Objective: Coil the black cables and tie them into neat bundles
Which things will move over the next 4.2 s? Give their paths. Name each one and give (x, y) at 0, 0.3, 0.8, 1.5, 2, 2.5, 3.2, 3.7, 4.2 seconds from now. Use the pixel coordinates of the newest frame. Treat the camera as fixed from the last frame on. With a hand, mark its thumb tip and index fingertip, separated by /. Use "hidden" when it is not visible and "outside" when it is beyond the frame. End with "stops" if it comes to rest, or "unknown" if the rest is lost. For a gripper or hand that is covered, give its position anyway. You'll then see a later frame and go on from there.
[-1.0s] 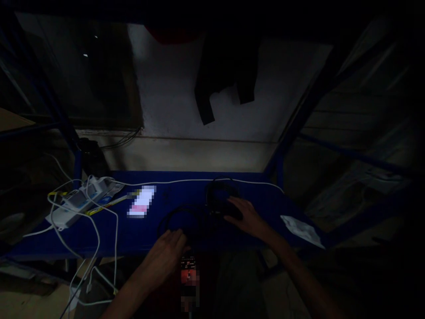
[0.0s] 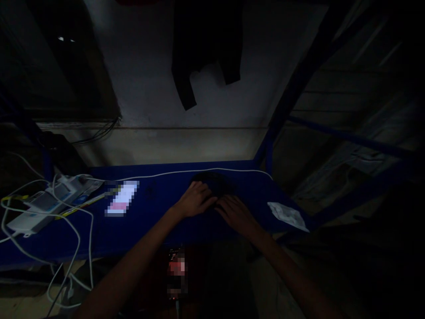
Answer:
left hand: (216, 200)/(211, 199) (215, 207)/(213, 198) (206, 190)/(205, 179) (195, 185)/(197, 174) (190, 177)/(195, 177) (165, 170)/(167, 179) stops
right hand: (217, 208)/(215, 204) (220, 209)/(213, 204) (220, 205)/(215, 203) (210, 184)/(213, 178) (230, 169)/(228, 178) (241, 166)/(239, 180) (237, 169)/(238, 180) stops

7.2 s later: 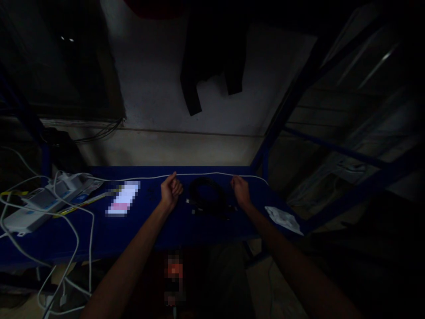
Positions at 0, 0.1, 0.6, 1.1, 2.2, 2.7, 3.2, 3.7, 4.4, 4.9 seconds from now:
coiled black cable: (208, 194) (208, 194) (208, 193) (229, 189) (229, 187) (230, 187) (233, 176) (243, 140) (183, 203) (183, 204)
bunch of coiled black cables: (210, 200) (210, 200) (210, 198) (230, 195) (231, 193) stops
left hand: (176, 172)/(173, 186) (175, 172)/(172, 187) (177, 178)/(172, 193) (165, 201)/(156, 218) (166, 204)/(157, 219) (165, 203)/(156, 218) (164, 203)/(156, 217) (163, 202)/(156, 216) (167, 204)/(168, 202) (169, 210)/(166, 196)
right hand: (233, 172)/(233, 182) (225, 178)/(224, 182) (202, 211)/(206, 203) (223, 202)/(228, 198) (228, 196)/(233, 196) (235, 182)/(240, 185) (242, 163)/(241, 163) (262, 126)/(260, 122) (192, 180)/(191, 186) (189, 203)/(196, 187)

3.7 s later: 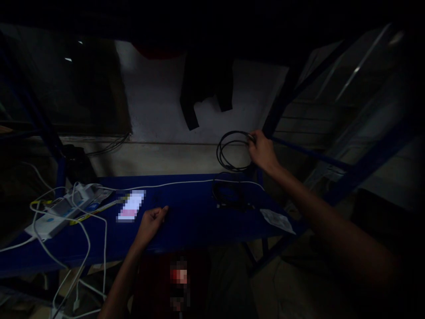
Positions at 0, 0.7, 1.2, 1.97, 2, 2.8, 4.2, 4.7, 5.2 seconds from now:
coiled black cable: (235, 151) (186, 208) (186, 210) stops
left hand: (168, 208)/(161, 221) (171, 209)/(172, 207) (174, 215)/(170, 202) (182, 227)/(183, 220) (182, 227)/(183, 220) (179, 224)/(180, 220) (182, 224)/(179, 200) (180, 224)/(182, 216) (175, 218)/(178, 207)
right hand: (249, 139)/(247, 136) (193, 187)/(192, 192) (191, 208)/(196, 193) (188, 221)/(188, 221) (187, 220)/(189, 222) (187, 222)/(190, 221) (197, 212)/(196, 216) (198, 211)/(197, 215) (186, 230)/(196, 212)

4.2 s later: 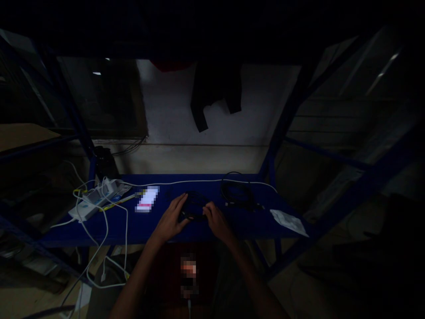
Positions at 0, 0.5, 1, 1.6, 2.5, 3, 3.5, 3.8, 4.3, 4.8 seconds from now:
left hand: (191, 218)/(189, 196) (190, 217)/(191, 210) (185, 211)/(188, 202) (191, 221)/(189, 211) (191, 217)/(189, 217) (202, 224)/(196, 218) (196, 220)/(197, 217) (196, 220)/(198, 217) (191, 221)/(201, 216) (192, 217)/(198, 213)
right hand: (205, 208)/(205, 212) (207, 207)/(206, 211) (195, 223)/(204, 208) (196, 221)/(199, 211) (204, 222)/(196, 217) (207, 220)/(196, 218) (215, 211)/(206, 206) (211, 204)/(209, 202) (209, 204)/(212, 204) (204, 208)/(207, 201)

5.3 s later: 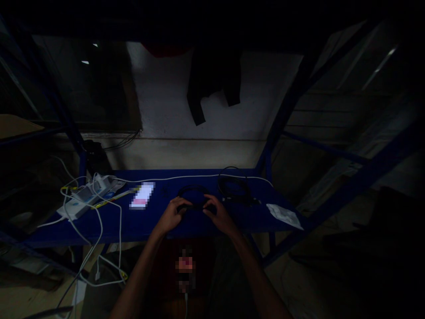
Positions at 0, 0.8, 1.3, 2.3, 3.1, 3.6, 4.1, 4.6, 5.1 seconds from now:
left hand: (186, 209)/(194, 206) (192, 214)/(195, 210) (175, 194)/(177, 192) (172, 197)/(174, 195) (171, 196)/(172, 189) (168, 195)/(171, 193) (176, 204)/(184, 195) (203, 206)/(208, 201) (202, 207)/(210, 202)
right hand: (205, 209)/(204, 197) (205, 205)/(203, 202) (211, 200)/(211, 196) (213, 199)/(214, 197) (213, 199)/(213, 197) (213, 199)/(213, 198) (207, 202)/(205, 201) (202, 210)/(203, 204) (203, 208)/(201, 206)

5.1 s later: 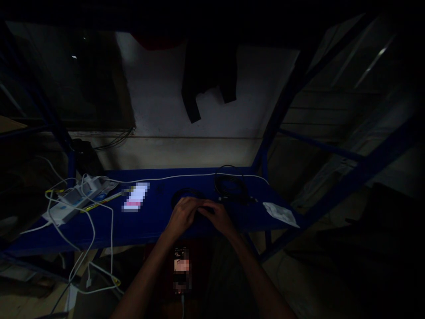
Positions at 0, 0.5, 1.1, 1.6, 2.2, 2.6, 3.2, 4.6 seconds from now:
left hand: (198, 207)/(206, 202) (199, 206)/(203, 206) (199, 206)/(201, 206) (192, 199)/(193, 199) (181, 193)/(181, 190) (183, 194)/(185, 185) (183, 188)/(190, 187) (183, 186)/(186, 183)
right hand: (199, 208)/(197, 206) (198, 210)/(198, 207) (197, 211)/(199, 211) (206, 201)/(205, 202) (214, 197)/(213, 198) (211, 197)/(208, 201) (189, 173)/(190, 174) (182, 175)/(184, 178)

